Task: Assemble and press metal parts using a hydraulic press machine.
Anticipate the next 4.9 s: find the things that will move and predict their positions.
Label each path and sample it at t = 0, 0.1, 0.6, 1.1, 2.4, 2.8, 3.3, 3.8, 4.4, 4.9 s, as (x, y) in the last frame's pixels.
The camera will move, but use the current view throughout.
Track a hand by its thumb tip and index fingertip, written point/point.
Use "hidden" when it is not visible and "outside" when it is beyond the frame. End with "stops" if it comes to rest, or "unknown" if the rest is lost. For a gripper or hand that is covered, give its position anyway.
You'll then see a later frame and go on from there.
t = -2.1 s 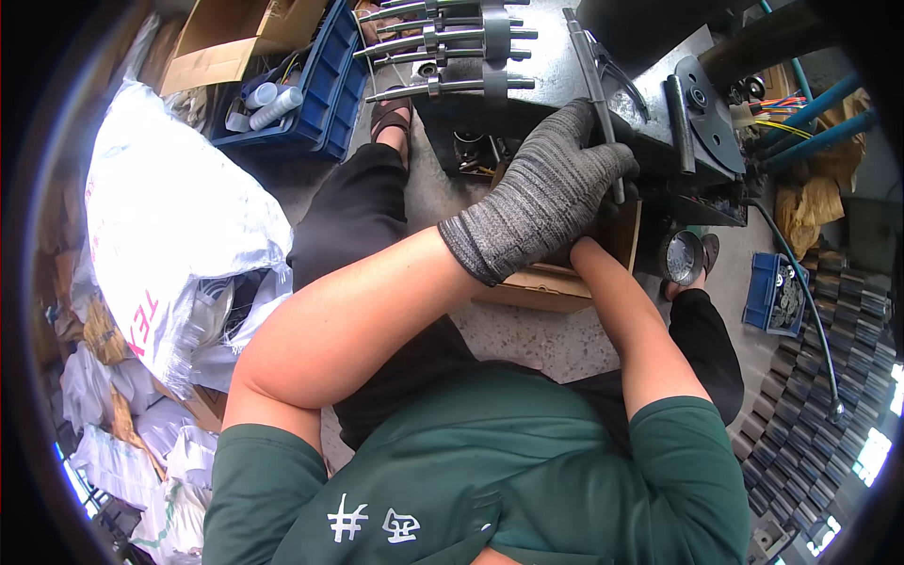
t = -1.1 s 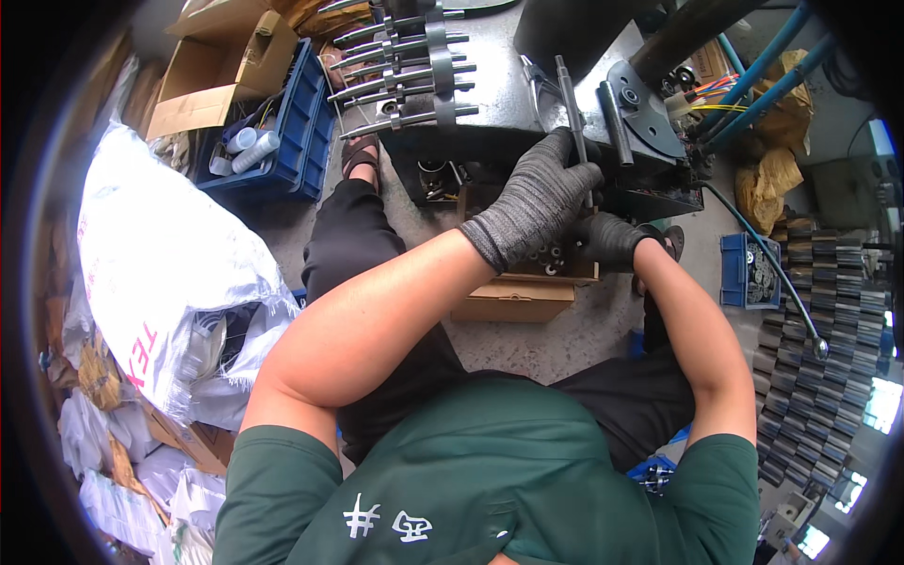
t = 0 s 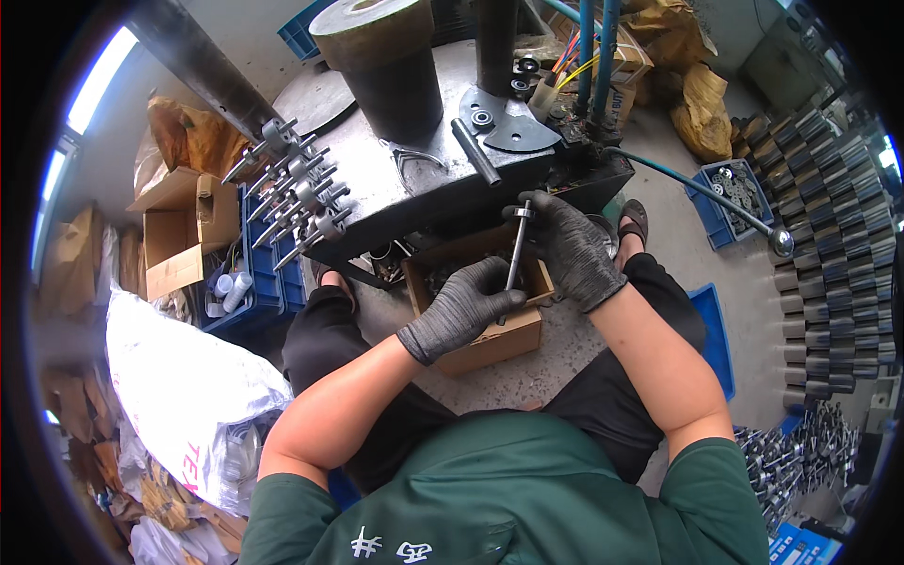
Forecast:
steel shaft: (517, 254) (512, 258) (504, 250) (511, 254) (694, 366) (687, 366) (679, 366) (696, 371) hidden hidden
bunch of slotted metal discs: hidden hidden hidden hidden (679, 371) (679, 371) (677, 372) (675, 374) (681, 389) (678, 385)
left hand: (526, 299)/(520, 282) (523, 300)/(518, 284) (505, 291)/(507, 272) (510, 289)/(510, 270) (466, 314)/(474, 300) (441, 317)/(445, 304) (435, 320)/(440, 307) (429, 322)/(432, 310) (435, 325)/(438, 310) (437, 328)/(439, 313)
right hand: (536, 201)/(522, 200) (528, 205)/(514, 205) (509, 207)/(498, 209) (531, 201)/(509, 196) (693, 367)/(698, 360) (661, 371)/(665, 367) (659, 356)/(659, 356) (664, 357)/(674, 358) (682, 373)/(689, 383) (683, 368)/(688, 383)

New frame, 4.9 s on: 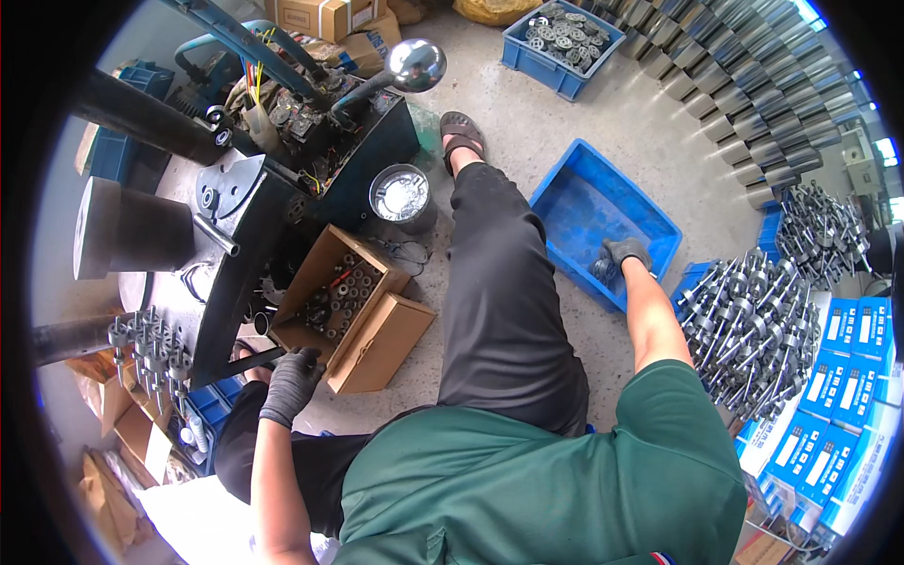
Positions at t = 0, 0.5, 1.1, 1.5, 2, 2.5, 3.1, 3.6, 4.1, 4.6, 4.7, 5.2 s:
steel shaft: hidden hidden hidden hidden hidden hidden hidden hidden (369, 334) (367, 353) (370, 355) (384, 330)
bunch of slotted metal discs: (605, 266) (596, 259) (597, 207) (590, 193) (213, 434) (259, 410) (256, 418) (237, 395) (253, 363) (241, 360) (246, 356) (275, 330)
slotted metal disc: hidden hidden hidden hidden hidden hidden hidden hidden hidden (259, 346) (252, 349) (238, 344)
left hand: (321, 368)/(316, 354) (329, 364)/(324, 350) (327, 356)/(323, 342) (330, 356)/(324, 333) (241, 331)/(293, 309) (307, 335)/(319, 320) (306, 329)/(314, 316) (260, 307)/(293, 306) (287, 308)/(318, 319) (264, 306)/(292, 310) (255, 310)/(282, 308) (288, 313)/(281, 313)
right hand: (607, 240)/(625, 250) (623, 241)/(625, 252) (597, 208)/(621, 193) (651, 220)/(683, 148) (330, 361)/(262, 279) (309, 349)/(302, 302) (306, 370)/(293, 315) (291, 315)/(288, 285) (308, 273)/(305, 265) (322, 260)/(308, 292) (325, 260)/(312, 293) (341, 255)/(338, 278)

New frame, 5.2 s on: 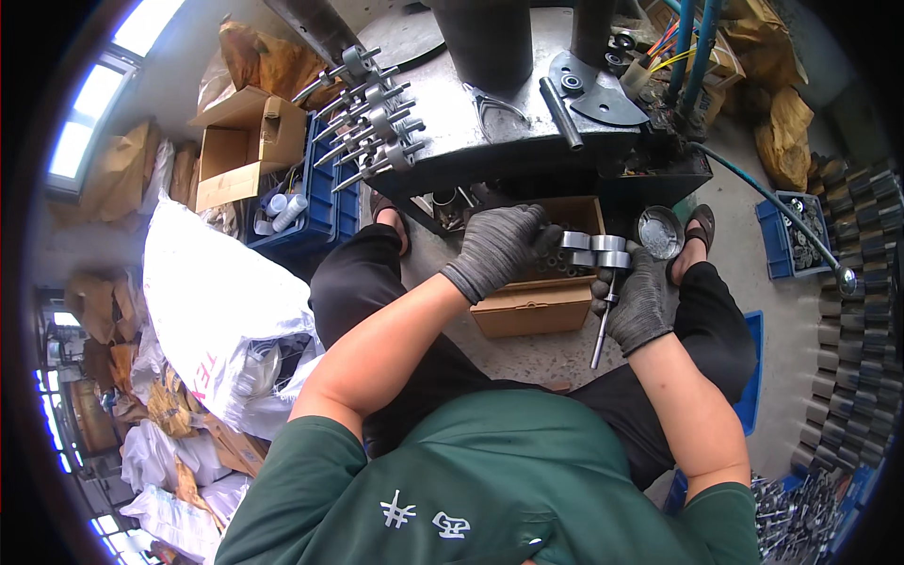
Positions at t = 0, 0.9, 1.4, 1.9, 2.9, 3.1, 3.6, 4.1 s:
bunch of slotted metal discs: (595, 250) (567, 261) (563, 260) (573, 252) (585, 262) (607, 262) (572, 256) (566, 251)
slotted metal disc: (501, 207) (453, 177) stops
slotted metal disc: hidden hidden hidden hidden hidden (531, 211) (501, 169) (494, 169)
left hand: (553, 231)/(538, 223) (432, 172)/(452, 174) (514, 204)/(532, 232) (562, 261)/(566, 244) (561, 255)/(546, 244) (538, 207)/(534, 206) (517, 186)/(511, 173) (524, 204)/(536, 205)
right hand: (631, 242)/(613, 253) (582, 252)/(586, 238) (570, 273)/(573, 238) (571, 274)/(611, 217) (575, 270)/(602, 229) (593, 254)/(617, 228) (568, 261)/(593, 233) (568, 265)/(591, 228)

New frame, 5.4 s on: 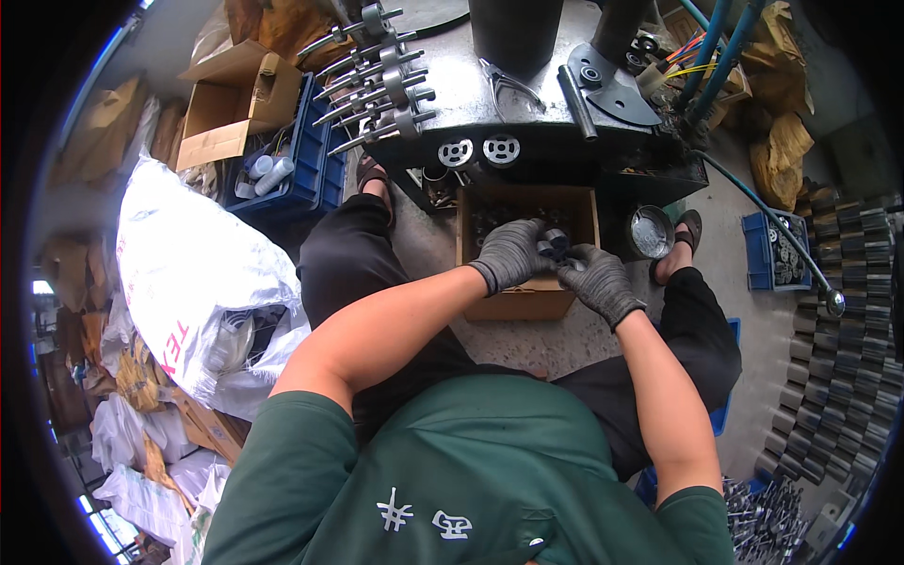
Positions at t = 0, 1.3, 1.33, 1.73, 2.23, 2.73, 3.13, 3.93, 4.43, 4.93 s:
steel shaft: hidden (590, 293) (589, 293) (598, 295) (610, 297) (620, 300) hidden hidden hidden (589, 256)
slotted metal disc: hidden (613, 239) (612, 238) (586, 251) (550, 267) (540, 252) (548, 248) outside outside outside
slotted metal disc: hidden (612, 253) (611, 252) (596, 263) hidden hidden hidden (548, 237) (570, 215) hidden
left hand: (557, 267)/(542, 246) (573, 172)/(576, 174) (572, 171)/(576, 177) (590, 232)/(588, 241) (562, 278)/(551, 264) (566, 274)/(538, 252) (565, 266)/(543, 241) outside outside (593, 263)/(596, 233)
right hand: (560, 272)/(570, 249) (624, 220)/(613, 227) (625, 220)/(613, 227) (600, 225)/(594, 222) (544, 283)/(545, 250) (547, 277)/(553, 259) (545, 268)/(564, 249) (524, 260)/(539, 224) (556, 212)/(557, 199) (625, 199)/(638, 187)

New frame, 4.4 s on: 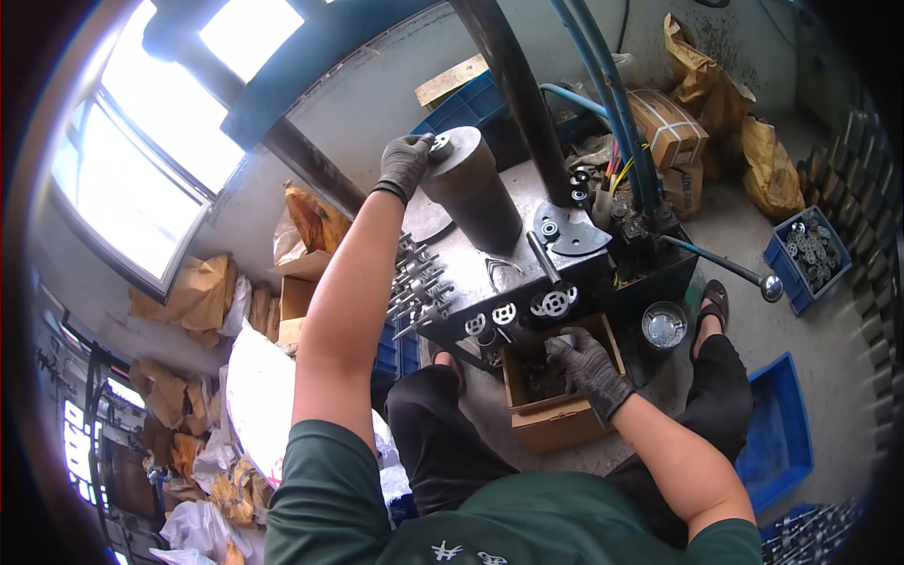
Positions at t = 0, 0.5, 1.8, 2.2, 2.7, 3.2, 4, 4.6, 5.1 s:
steel shaft: hidden (588, 370) (590, 326) (580, 315) (573, 311) (465, 229) (425, 132) (431, 130) (434, 127)
small metal collar: hidden (594, 359) (583, 310) (571, 295) (559, 287) (443, 216) (402, 118) (416, 106) (419, 100)
dark steel tube: (544, 258) (544, 258) (544, 258) (544, 258) (539, 257) (388, 190) (361, 102) (388, 67) (400, 69)
press lever with ball knob: (718, 258) (718, 258) (718, 258) (718, 258) (718, 258) (718, 258) (693, 193) (683, 192) (691, 248)
slotted metal disc: (559, 345) hidden (600, 273) stops
left hand: (431, 141)/(427, 147) (588, 373)/(591, 350) (593, 319)/(602, 317) (587, 309)/(592, 300) (579, 306)/(581, 291) (460, 217)/(435, 189) (418, 118)/(404, 114) (422, 108)/(409, 103) (432, 105)/(418, 99)
right hand: (547, 346)/(557, 335) (597, 315)/(617, 298) (600, 287)/(614, 261) (598, 289)/(613, 260) (615, 275)/(625, 263) (640, 284)/(624, 268) (677, 102)/(673, 65) (669, 101)/(666, 70) (736, 285)/(724, 252)

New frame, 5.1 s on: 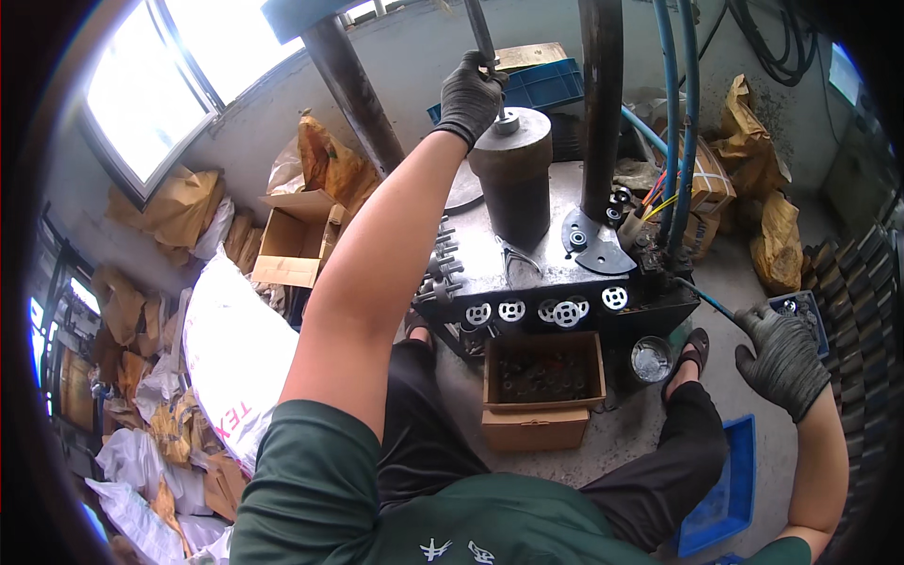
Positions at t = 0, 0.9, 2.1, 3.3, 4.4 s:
dark steel tube: (479, 28) (492, 30) hidden (504, 59) (500, 69)
press lever with ball knob: (713, 302) (709, 334) (722, 303) (712, 339) (706, 322)
left hand: (505, 76)/(491, 64) (510, 77)/(495, 68) (509, 106)/(510, 92) (517, 87)/(509, 87) (502, 80)/(503, 83)
right hand: (749, 350)/(746, 318) (723, 408)/(728, 407) (762, 299)/(763, 270) (729, 418)/(723, 403) (735, 392)/(727, 365)

